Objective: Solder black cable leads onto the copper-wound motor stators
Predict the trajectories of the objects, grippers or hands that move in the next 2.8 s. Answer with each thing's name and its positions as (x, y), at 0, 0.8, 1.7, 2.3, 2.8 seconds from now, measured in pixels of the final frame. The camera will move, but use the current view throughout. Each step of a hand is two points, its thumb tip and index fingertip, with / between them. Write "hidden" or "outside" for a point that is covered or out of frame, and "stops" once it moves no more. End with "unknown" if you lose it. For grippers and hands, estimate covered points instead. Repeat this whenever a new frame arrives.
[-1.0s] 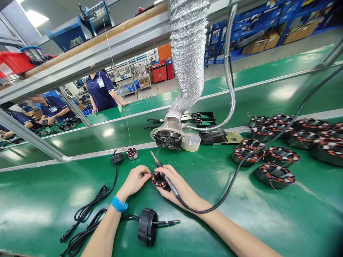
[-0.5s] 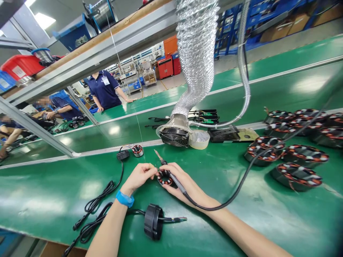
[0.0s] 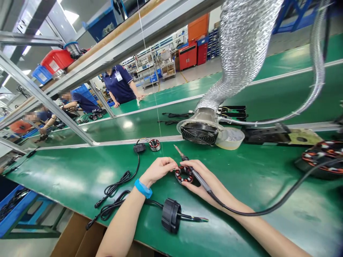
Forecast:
thin solder wire: (156, 107) (156, 107) (192, 105) (180, 103) (157, 100)
left hand: (179, 164)/(177, 170) (177, 161)/(176, 162) (177, 165)/(178, 169) (180, 161)/(179, 161) (184, 190)/(182, 162)
right hand: (184, 179)/(180, 165) (184, 178)/(183, 162) (184, 179)/(186, 161) stops

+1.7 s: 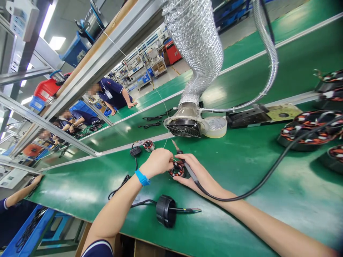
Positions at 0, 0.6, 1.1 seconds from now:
thin solder wire: (165, 107) (157, 106) (138, 107)
left hand: (169, 163)/(170, 166) (170, 158)/(169, 159) (178, 186)/(174, 159)

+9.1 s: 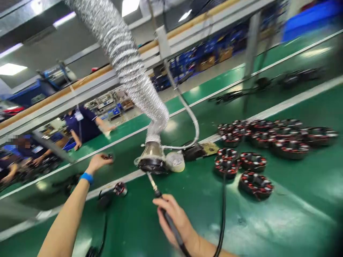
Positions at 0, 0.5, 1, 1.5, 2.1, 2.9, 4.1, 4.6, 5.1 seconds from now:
soldering iron: (165, 213) (176, 220) (177, 220) (174, 224) (160, 239) (157, 252) (163, 228) (160, 229) (161, 233)
thin solder wire: hidden (77, 144) (77, 144) (77, 144) (99, 164) (99, 171) (100, 167) stops
right hand: (164, 209)/(154, 201) (166, 207)/(161, 198) (166, 206)/(160, 198) (165, 211)/(158, 203) (146, 232)/(139, 222) (142, 249)/(136, 233) (146, 228)/(144, 214) (145, 228)/(142, 217) (146, 227)/(142, 219)

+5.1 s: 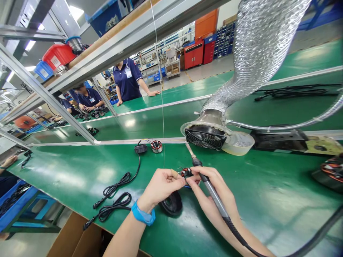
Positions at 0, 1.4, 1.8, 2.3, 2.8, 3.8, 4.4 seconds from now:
soldering iron: (211, 189) (222, 188) (225, 187) (226, 183) (230, 185) (219, 184) (192, 173)
black round cap with cable: (171, 203) (167, 192) (168, 192) (168, 192) (168, 191) (168, 193) (172, 194)
thin solder wire: (163, 111) (157, 108) (158, 108) (158, 109) (157, 110) (156, 107) (159, 99)
left hand: (190, 182)/(184, 185) (176, 170)/(174, 172) (176, 171)/(174, 173) (176, 170)/(174, 172) (176, 170)/(174, 172) (175, 169)/(173, 172) (175, 164)/(172, 168)
right hand: (191, 178)/(191, 171) (200, 176)/(193, 178) (202, 175)/(196, 177) (202, 172)/(196, 175) (205, 173)/(199, 174) (198, 171)/(192, 170) (183, 168)/(176, 156)

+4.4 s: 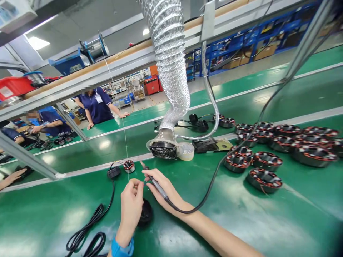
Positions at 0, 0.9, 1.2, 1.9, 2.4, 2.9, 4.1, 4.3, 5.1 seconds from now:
soldering iron: (157, 186) (158, 182) (157, 185) (163, 191) (163, 192) (164, 187) (164, 193) (163, 194) (169, 194)
thin solder wire: (123, 125) (125, 126) (129, 128) (141, 129) (127, 131) (128, 128) (127, 131) (130, 131) (126, 127)
left hand: (143, 181)/(143, 185) (143, 183)/(144, 192) (141, 187)/(144, 197) (148, 188)/(150, 191) (148, 189)/(150, 195) (148, 189)/(151, 192) (150, 192)/(151, 197) (149, 193)/(150, 197) (146, 189)/(147, 193)
right hand: (150, 183)/(142, 173) (149, 183)/(144, 172) (147, 183)/(143, 174) (151, 189)/(149, 178) (151, 187)/(148, 178) (151, 187)/(150, 177) (154, 188)/(148, 182) (154, 189)/(149, 183) (157, 194)/(157, 179)

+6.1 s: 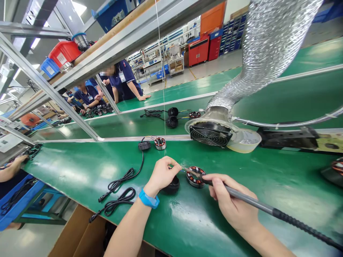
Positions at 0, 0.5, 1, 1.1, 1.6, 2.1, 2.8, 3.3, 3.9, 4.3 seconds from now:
soldering iron: (236, 193) (246, 190) (240, 190) (244, 191) (244, 191) (219, 185) (203, 177) (202, 176) (212, 182) (212, 182)
copper-wound motor stator: (196, 177) (196, 177) (196, 177) (196, 177) (196, 177) (195, 176) (196, 174) (199, 175) (203, 176) (198, 176)
black round cap with cable: (171, 185) (172, 185) (172, 184) (172, 184) (172, 184) (172, 185) (175, 189) (177, 186) (181, 188) (177, 186)
thin solder wire: (164, 104) (164, 104) (164, 104) (164, 104) (164, 104) (164, 104) (166, 98) (172, 113) (169, 107) (167, 103)
left hand: (180, 167)/(180, 170) (180, 167)/(180, 170) (180, 167)/(180, 170) (180, 167)/(180, 170) (180, 167)/(180, 170) (180, 166)/(181, 170) (183, 168)/(185, 170) (181, 170)/(183, 170) (189, 169)/(186, 173) (182, 168)/(182, 172)
right hand: (212, 177)/(204, 179) (221, 172)/(211, 176) (215, 173)/(206, 177) (219, 173)/(209, 176) (219, 172)/(209, 173) (198, 168)/(194, 160) (191, 169)/(185, 157) (194, 172)/(189, 158) (200, 178)/(196, 163) (197, 174)/(193, 163)

